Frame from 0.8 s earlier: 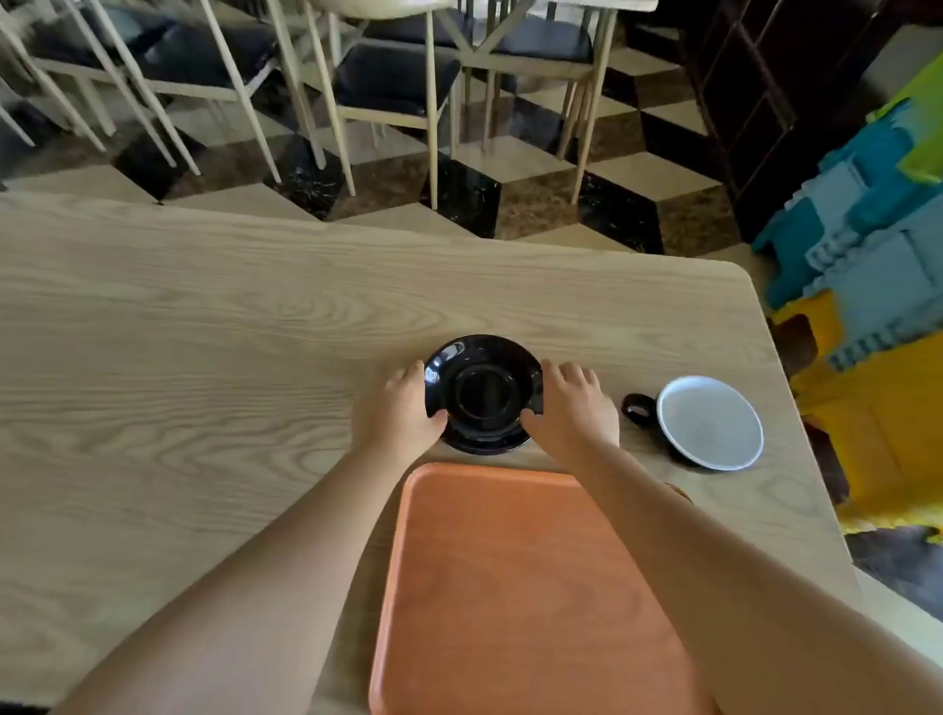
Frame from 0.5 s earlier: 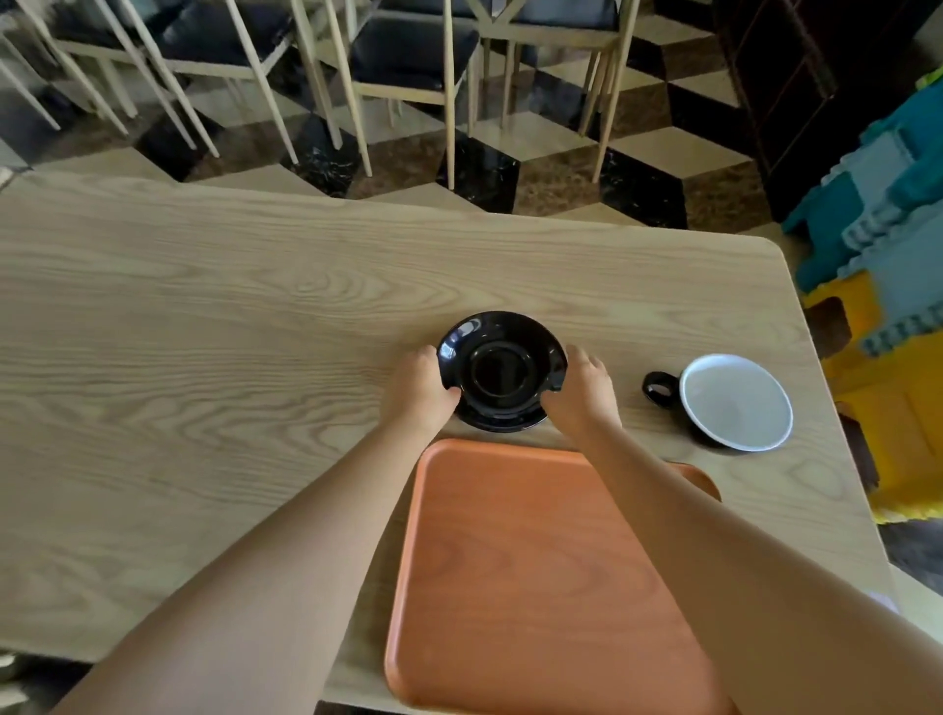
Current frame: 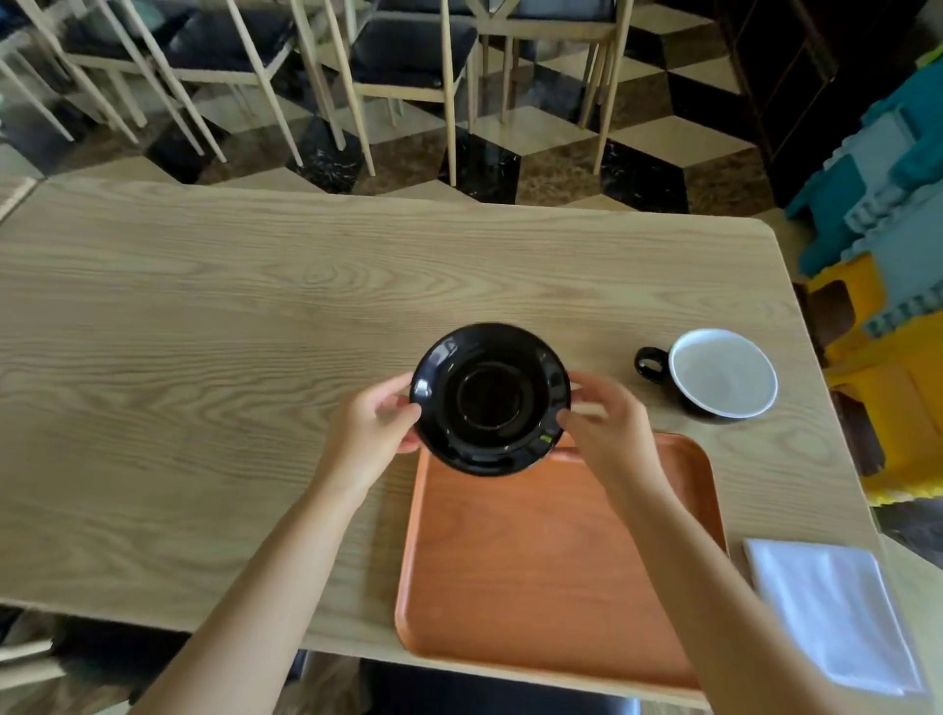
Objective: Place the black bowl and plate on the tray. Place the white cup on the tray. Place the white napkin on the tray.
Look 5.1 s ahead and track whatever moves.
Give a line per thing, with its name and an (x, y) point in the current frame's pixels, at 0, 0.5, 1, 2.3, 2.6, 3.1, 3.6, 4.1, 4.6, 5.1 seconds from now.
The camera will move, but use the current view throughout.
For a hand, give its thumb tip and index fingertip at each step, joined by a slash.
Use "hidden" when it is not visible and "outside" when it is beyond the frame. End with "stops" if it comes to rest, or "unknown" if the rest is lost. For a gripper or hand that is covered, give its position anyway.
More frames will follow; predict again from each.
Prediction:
black saucer: (491, 398) (479, 495) (479, 490) (478, 499) stops
black cup with white inside: (721, 376) (721, 376) (721, 376) (717, 375) (709, 390) (659, 465) stops
folded white napkin: (834, 613) (834, 613) (834, 613) (834, 613) (834, 613) (834, 613) (834, 613) (834, 613) outside (855, 685)
left hand: (411, 409)/(412, 368) (399, 499)/(406, 463) (399, 494)/(401, 464) (664, 371)/(651, 376) (646, 386)/(662, 384) (601, 460)/(634, 457) (602, 451)/(592, 425) outside/(818, 656) outside/(818, 638) (681, 643)/(661, 564)
right hand: (561, 416)/(553, 378) (552, 510)/(540, 473) (547, 501)/(542, 468) (768, 397)/(756, 359) (770, 405)/(756, 362) (716, 482)/(693, 441) (701, 472)/(693, 437) (849, 621)/(877, 576) (878, 619)/(874, 611) (797, 635)/(786, 614)

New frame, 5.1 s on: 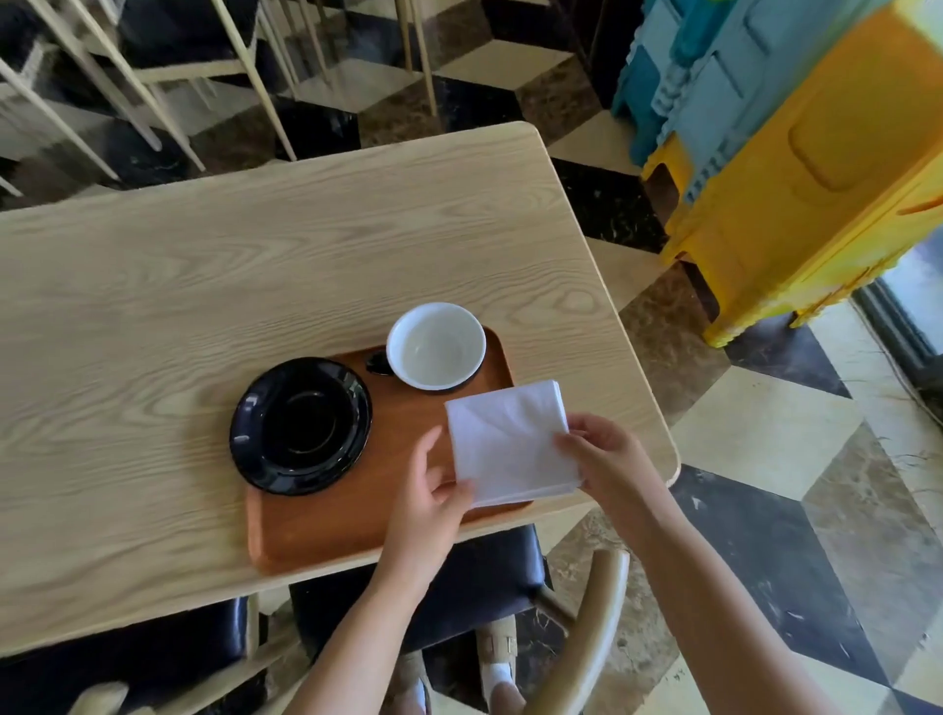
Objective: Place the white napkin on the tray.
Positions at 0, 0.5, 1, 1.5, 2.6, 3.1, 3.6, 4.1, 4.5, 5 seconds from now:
black cup with white inside: (436, 348) (436, 348) (436, 348) (436, 348) (436, 348) (436, 348) (433, 349) (417, 357) stops
folded white napkin: (511, 444) (461, 466) (459, 467) (459, 467) (459, 467) (459, 467) (459, 467) (459, 467) (462, 466) (440, 472)
left hand: (475, 479)/(448, 426) (434, 516)/(429, 470) (456, 554)/(458, 486) (372, 516)/(358, 460) (319, 569)/(311, 517) (385, 370)/(364, 335) (384, 348)/(386, 363) (366, 358)/(361, 337) (467, 506)/(463, 455) (453, 527)/(427, 471)
right hand: (555, 441)/(542, 428) (515, 471)/(495, 439) (496, 498)/(490, 461) (412, 491)/(399, 444) (348, 532)/(348, 493) (470, 342)/(475, 307) (491, 341)/(481, 352) (466, 347)/(449, 334) (494, 484)/(491, 439) (469, 498)/(472, 461)

